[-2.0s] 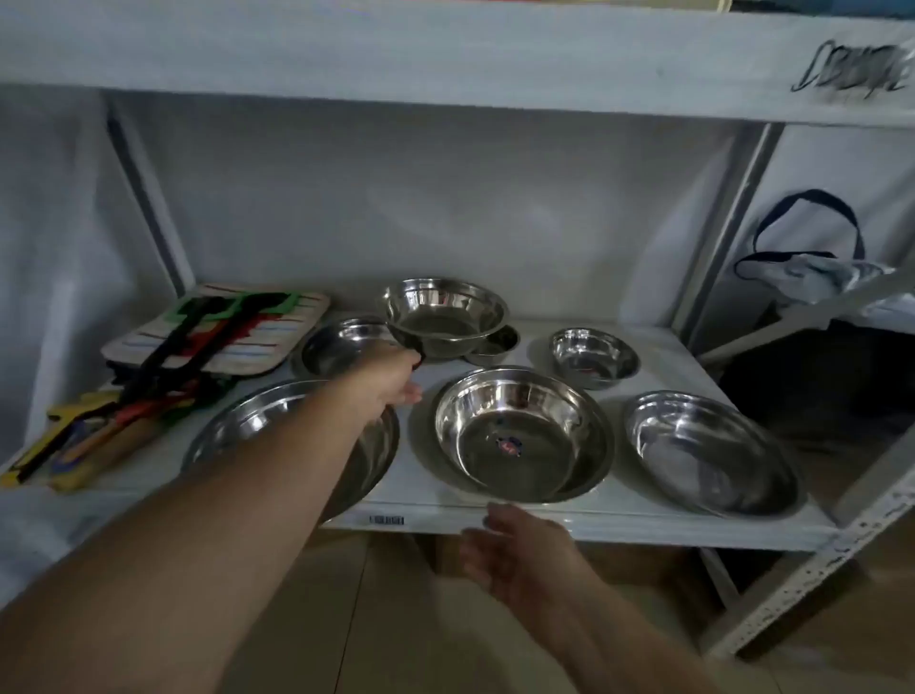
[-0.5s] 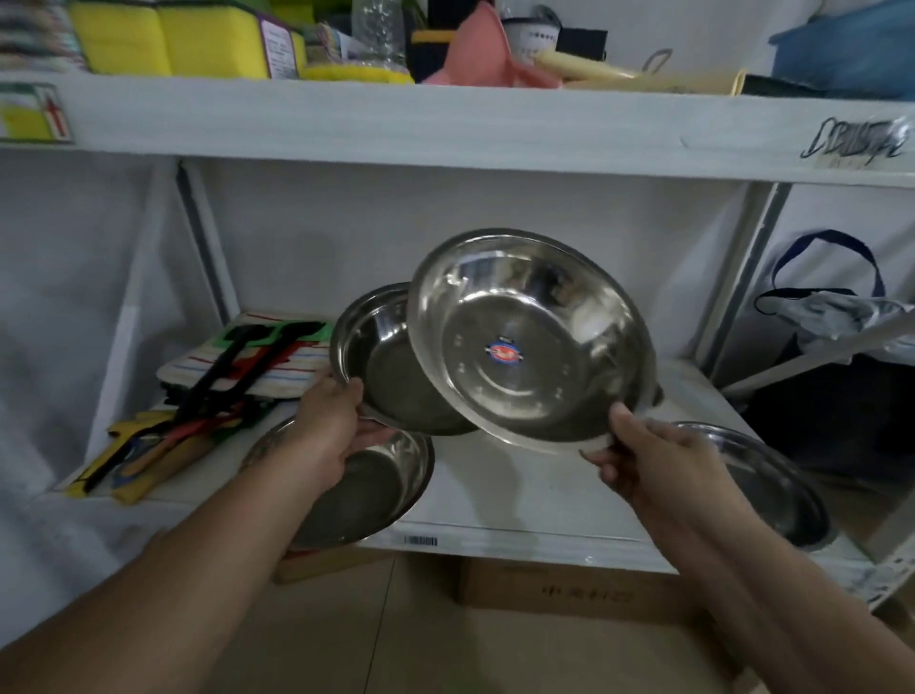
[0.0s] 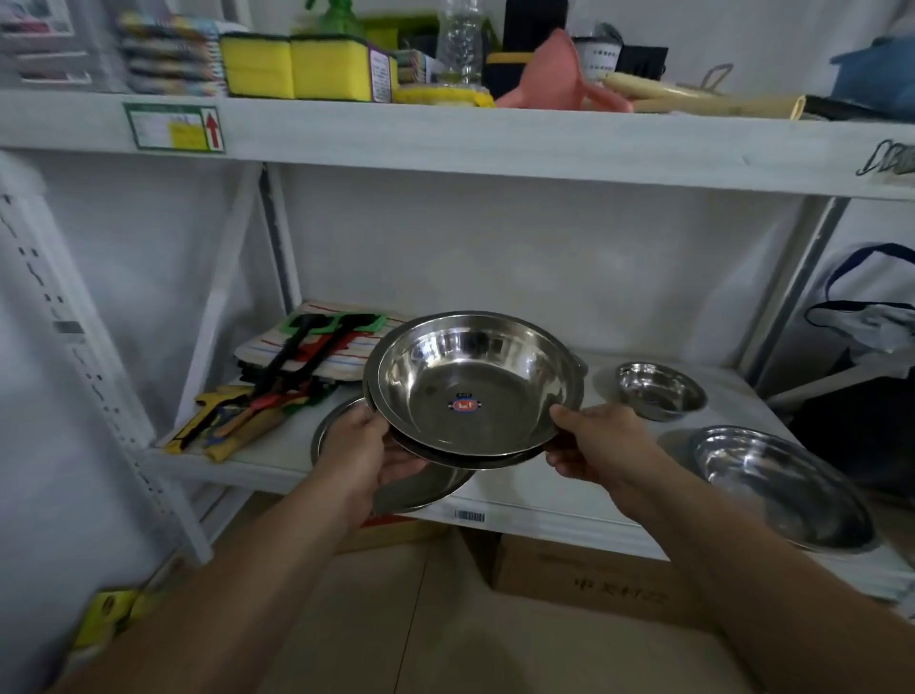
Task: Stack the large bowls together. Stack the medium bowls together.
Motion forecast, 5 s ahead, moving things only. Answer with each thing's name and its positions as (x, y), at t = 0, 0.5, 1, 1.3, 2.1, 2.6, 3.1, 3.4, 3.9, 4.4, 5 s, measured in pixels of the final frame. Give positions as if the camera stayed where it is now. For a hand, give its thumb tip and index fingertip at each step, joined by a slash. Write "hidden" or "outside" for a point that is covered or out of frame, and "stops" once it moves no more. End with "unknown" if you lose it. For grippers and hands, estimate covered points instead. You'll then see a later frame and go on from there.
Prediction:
large steel bowl with red and blue sticker: (475, 385) (419, 387) (390, 442) (389, 439) (401, 404) (433, 397) stops
large steel bowl: (472, 415) (424, 408) hidden hidden hidden hidden hidden hidden hidden hidden hidden
medium steel bowl with white label: (444, 363) (444, 363) (444, 363) (444, 363) (444, 363) (444, 363) (472, 351) (514, 302) (563, 372) (590, 420) (555, 452)
plain medium steel bowl: (782, 486) (782, 486) (782, 486) (782, 486) (782, 486) (782, 486) (782, 486) (783, 488) (700, 369) (599, 413) (554, 448)
left hand: (394, 415)/(412, 409) (335, 391)/(361, 414) (324, 457)/(310, 487) (322, 469)/(328, 487) (354, 375)/(348, 385) (506, 367)/(511, 384) (498, 372)/(497, 380) (517, 347)/(524, 336) (527, 399)/(536, 407) (544, 428)/(565, 450) (493, 455)/(508, 459)
right hand: (553, 411)/(545, 435) (502, 400)/(504, 402) (463, 456)/(485, 462) (469, 462)/(468, 460) (484, 424)/(484, 436) (632, 467)/(627, 469) (707, 470)/(692, 486) (737, 488)/(727, 492) (727, 432)/(716, 441) (671, 438)/(670, 439) (616, 464)/(612, 473)

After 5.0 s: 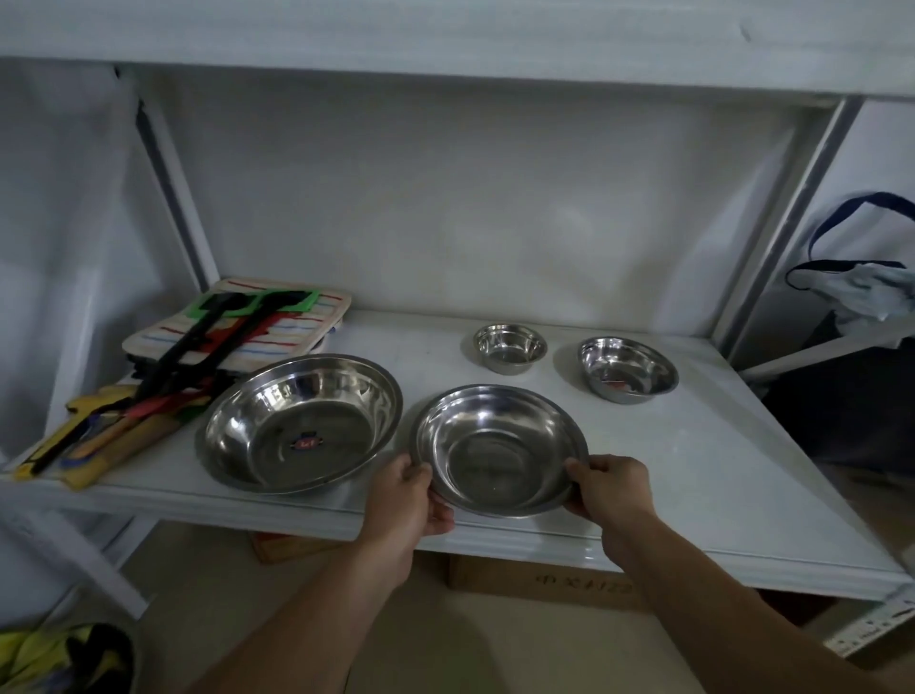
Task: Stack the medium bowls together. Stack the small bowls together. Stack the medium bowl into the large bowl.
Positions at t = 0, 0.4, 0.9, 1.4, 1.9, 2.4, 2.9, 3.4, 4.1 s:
small steel bowl with red sticker: (628, 369) (628, 369) (628, 369) (627, 367) (750, 336) (836, 336) (689, 407) (662, 458) (664, 457)
smallest steel bowl: (509, 348) (509, 348) (509, 348) (510, 349) (613, 351) (776, 484) (775, 479) stops
left hand: (422, 466)/(440, 471) (412, 463)/(431, 468) (492, 351)/(499, 360) (490, 350)/(486, 359) (588, 353)/(587, 356) (746, 483)/(738, 477) (678, 509)/(696, 513) (606, 539)/(620, 542) (505, 579)/(514, 590)
right hand: (572, 465)/(566, 477) (566, 467)/(557, 483) (646, 422)/(644, 430) (647, 394)/(642, 395) (791, 377)/(780, 373) (898, 377)/(886, 377) (742, 451)/(737, 452) (701, 508)/(689, 499) (587, 586)/(574, 593)

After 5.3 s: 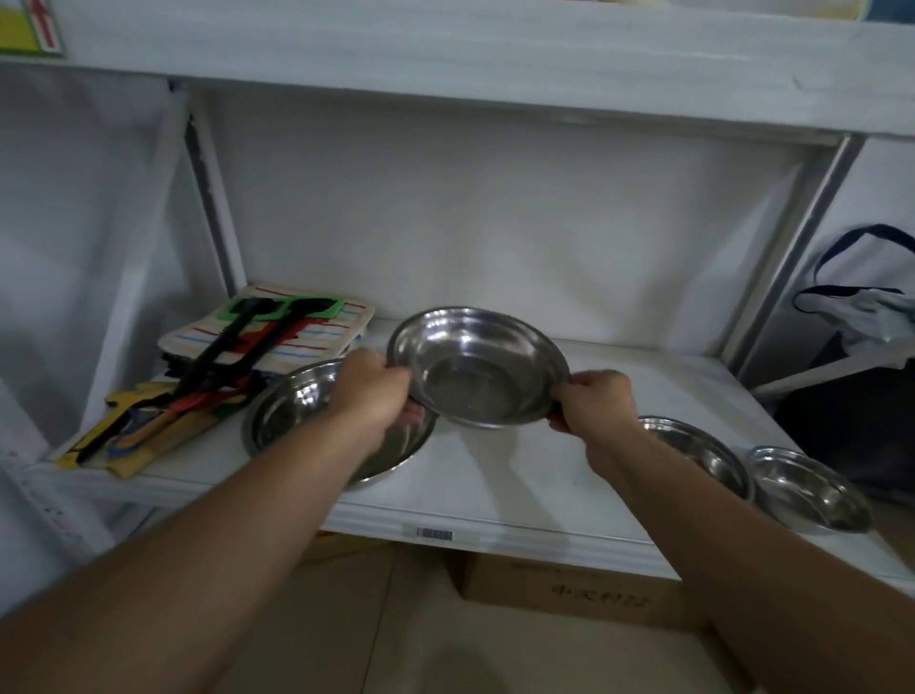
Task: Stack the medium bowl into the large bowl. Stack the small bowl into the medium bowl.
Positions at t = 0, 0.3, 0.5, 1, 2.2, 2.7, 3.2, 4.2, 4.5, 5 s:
large steel bowl with red and blue sticker: (322, 418) (322, 418) (322, 418) (344, 428) (524, 440) stops
plain medium steel bowl: (478, 366) (349, 387) (343, 409) (345, 420) (524, 435) stops
small steel bowl with red sticker: (696, 458) (696, 458) (696, 458) (696, 458) (696, 458) (696, 458) (693, 457) (525, 436) stops
smallest steel bowl: (806, 489) (806, 489) (806, 489) (806, 489) (806, 489) (806, 489) (804, 492) (618, 372) (535, 426) (525, 437)
left hand: (400, 379)/(413, 381) (267, 398)/(271, 405) (266, 420)/(257, 435) (263, 411)/(246, 411) (478, 394)/(467, 369) (688, 506)/(686, 515) (678, 498)/(676, 480) (485, 439)/(479, 442) (450, 423)/(458, 434) (464, 402)/(427, 384)
right hand: (562, 405)/(552, 403) (418, 412)/(421, 409) (414, 418)/(416, 421) (418, 412)/(434, 412) (644, 446)/(641, 457) (874, 534)/(873, 546) (869, 531)/(860, 535) (669, 407)/(658, 408) (594, 436)/(582, 433) (588, 417)/(595, 418)

